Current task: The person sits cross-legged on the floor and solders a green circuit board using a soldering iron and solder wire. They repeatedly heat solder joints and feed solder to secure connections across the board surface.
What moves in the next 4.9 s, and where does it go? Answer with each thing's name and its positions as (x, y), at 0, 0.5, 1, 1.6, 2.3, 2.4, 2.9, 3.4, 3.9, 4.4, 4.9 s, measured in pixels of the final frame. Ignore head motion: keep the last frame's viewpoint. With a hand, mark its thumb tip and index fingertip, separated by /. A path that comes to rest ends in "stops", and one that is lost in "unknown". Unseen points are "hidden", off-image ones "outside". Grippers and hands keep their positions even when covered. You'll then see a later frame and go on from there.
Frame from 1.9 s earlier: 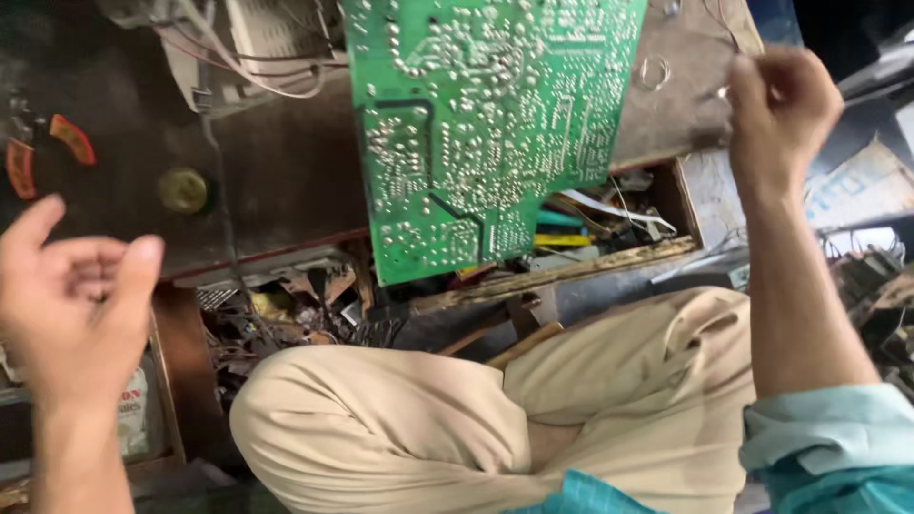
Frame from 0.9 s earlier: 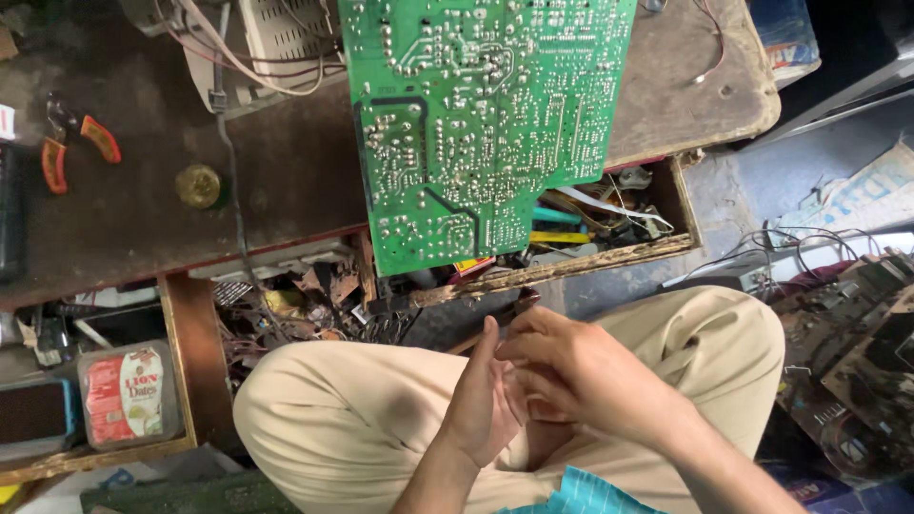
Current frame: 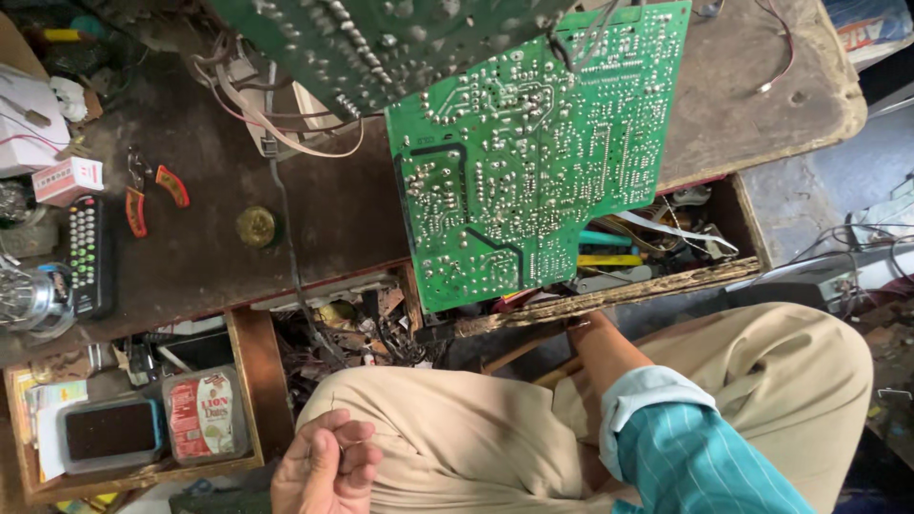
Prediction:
yellow-handled soldering iron: hidden (578, 331) (626, 390) (282, 246) (479, 356) (543, 371) (649, 262) (683, 233) (676, 232) stops
small coil of solder wire: (340, 454) (228, 399) (183, 455) (184, 443) (184, 448) (181, 449) (351, 354) (549, 344) (539, 351) (548, 368) (533, 366)
left hand: (320, 434)/(341, 416) (222, 388)/(243, 386) (162, 421)/(175, 426) (159, 415)/(164, 413) (158, 418)/(164, 416) (160, 419)/(168, 421) (370, 337)/(364, 320) (582, 331)/(572, 320) (576, 343)/(570, 333) (593, 348)/(588, 331) (566, 349)/(559, 341)
right hand: (543, 266)/(546, 268) (581, 319)/(564, 312) (668, 447)/(673, 439) (301, 267)/(340, 264) (511, 394)/(509, 367) (576, 406)/(569, 375) (644, 316)/(630, 303) (616, 299)/(636, 265) (610, 309)/(631, 263) (606, 313)/(623, 267) (603, 313)/(626, 269)

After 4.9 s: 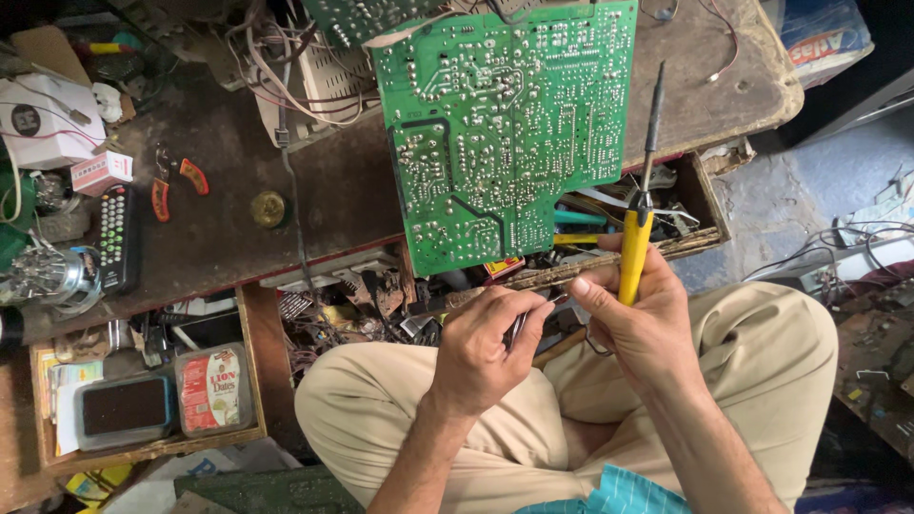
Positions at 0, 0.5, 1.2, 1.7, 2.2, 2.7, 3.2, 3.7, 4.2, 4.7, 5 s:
yellow-handled soldering iron: (640, 211) (652, 225) (611, 237) (601, 232) (595, 237) (616, 247) (601, 236) (654, 247) (585, 242) (543, 205) (541, 202)
small coil of solder wire: (516, 327) (412, 269) (436, 276) (434, 264) (418, 262) (409, 269) (397, 255) (394, 160) (401, 175) (408, 175) (409, 172)
large green circuit board: (506, 137) (505, 135) (494, 131) (489, 125) (487, 126) (491, 126) (496, 124) (499, 130) stops
left hand: (545, 311)/(537, 301) (437, 245)/(424, 242) (461, 245)/(449, 246) (454, 239)/(443, 241) (443, 241)/(433, 241) (435, 243)/(428, 242) (420, 223)/(410, 222) (409, 121)/(396, 124) (414, 149)/(399, 148) (422, 144)/(405, 145) (424, 141)/(405, 143)
right hand: (581, 283)/(602, 245) (617, 262)/(614, 253) (588, 267)/(576, 261) (579, 267)/(569, 258) (577, 269)/(561, 256) (595, 280)/(583, 266) (574, 275)/(564, 248) (648, 295)/(676, 255) (604, 281)/(616, 245) (560, 240)/(569, 205) (556, 237)/(565, 203)

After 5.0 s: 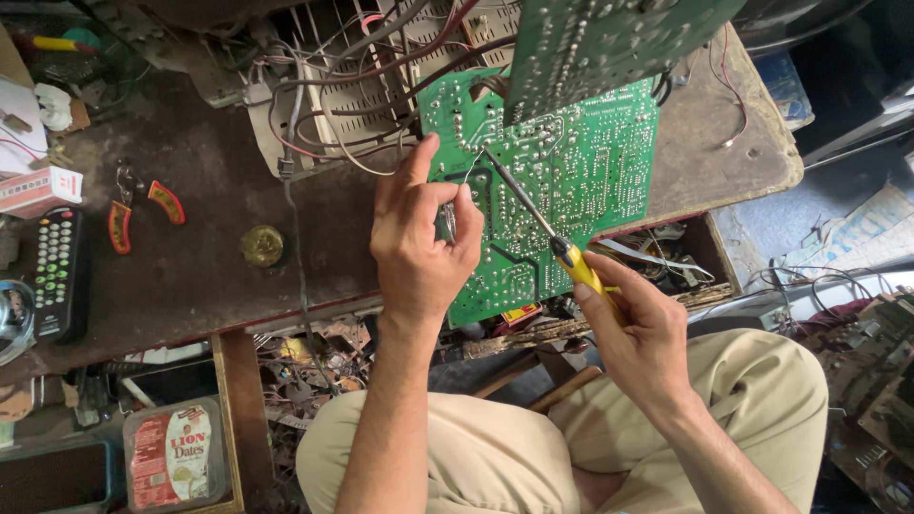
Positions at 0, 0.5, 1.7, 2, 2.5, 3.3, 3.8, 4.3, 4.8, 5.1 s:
right hand: (583, 289)/(590, 254) (576, 292)/(576, 257) (578, 291)/(578, 258) (574, 288)/(573, 257) (570, 288)/(568, 255) (572, 288)/(572, 256) (574, 287)/(575, 253) (586, 292)/(585, 259) (589, 284)/(590, 250) (586, 282)/(589, 247)

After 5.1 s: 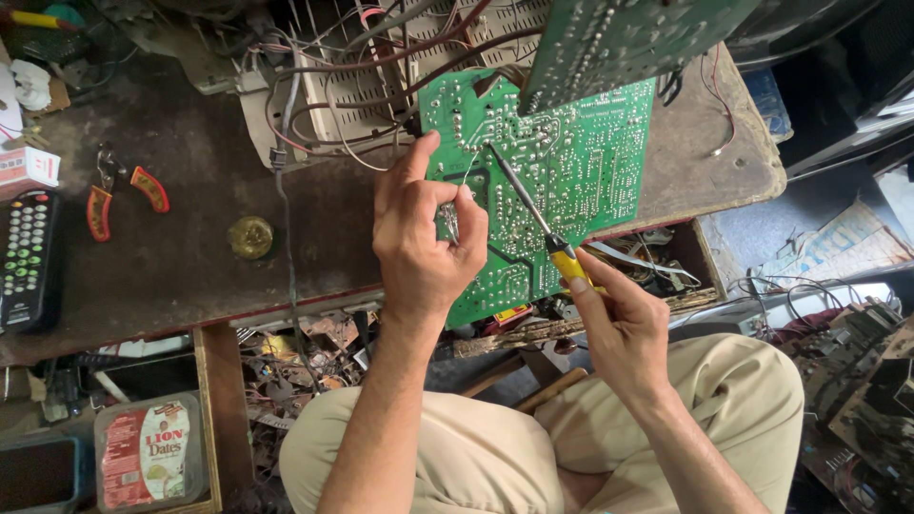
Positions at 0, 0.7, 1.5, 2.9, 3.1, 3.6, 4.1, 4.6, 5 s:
yellow-handled soldering iron: (560, 250) (575, 234) (586, 217) (582, 224) (579, 223) (579, 229) (585, 233) (572, 235) (576, 236)
small coil of solder wire: (448, 223) (455, 221) (457, 218) (443, 220) (439, 218) (424, 218) stops
left hand: (460, 188)/(446, 194) (465, 186)/(453, 187) (470, 184)/(457, 184) (454, 187)/(442, 190) (454, 187)/(440, 188) (442, 186)/(427, 188) stops
right hand: (578, 284)/(582, 249) (604, 263)/(594, 231) (614, 236)/(612, 220) (611, 249)/(611, 234) (607, 244)/(606, 230) (604, 252)/(601, 234) (613, 257)/(617, 240) (600, 261)/(600, 245) (600, 261)/(602, 244)

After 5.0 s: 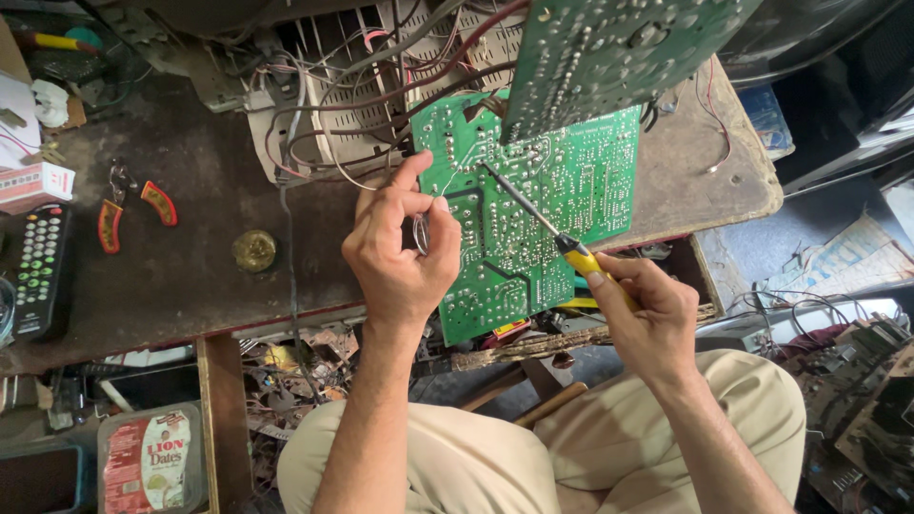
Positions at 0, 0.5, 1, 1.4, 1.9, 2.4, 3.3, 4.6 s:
yellow-handled soldering iron: (573, 251) (639, 243) (665, 326) (387, 315) (342, 305) (594, 318) (588, 319) (567, 300)
small coil of solder wire: (420, 233) (422, 232) (417, 270) (159, 450) (177, 504) (410, 267) (458, 265) (469, 279)
large green circuit board: (523, 206) (521, 206) (534, 199) (534, 199) (534, 199) (534, 199) (565, 206) (575, 212)
left hand: (439, 200)/(425, 204) (439, 199)/(428, 202) (435, 239)/(422, 241) (175, 411)/(164, 416) (197, 463)/(186, 463) (436, 237)/(423, 237) (476, 240)/(466, 239) (484, 251)/(477, 248)
right hand: (596, 276)/(598, 260) (663, 277)/(668, 260) (687, 362)/(692, 340) (438, 357)/(430, 322) (386, 343)/(378, 310) (609, 360)/(617, 331) (604, 354)/(608, 326) (586, 334)/(591, 303)

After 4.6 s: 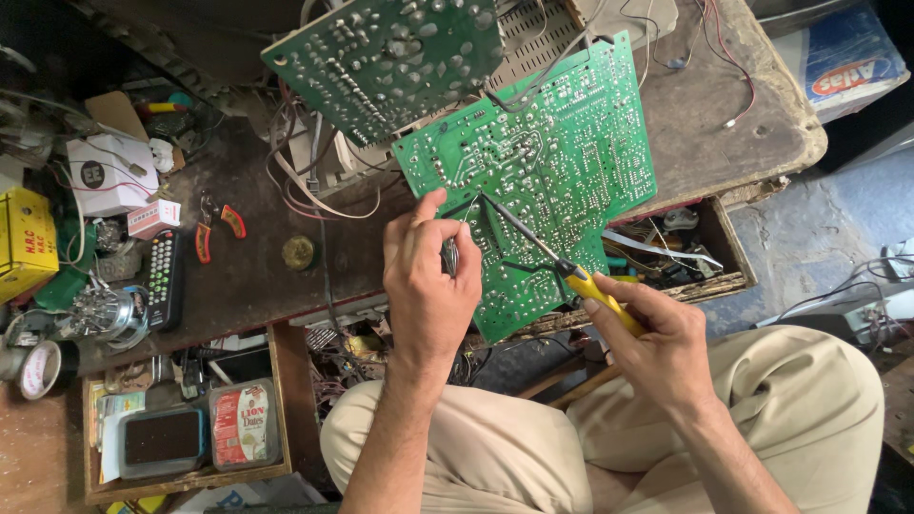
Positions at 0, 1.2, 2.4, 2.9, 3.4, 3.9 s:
right hand: (594, 307)/(599, 276) (599, 296)/(603, 265) (598, 296)/(603, 264) (598, 296)/(602, 265) (608, 295)/(614, 266) (599, 295)/(604, 266)

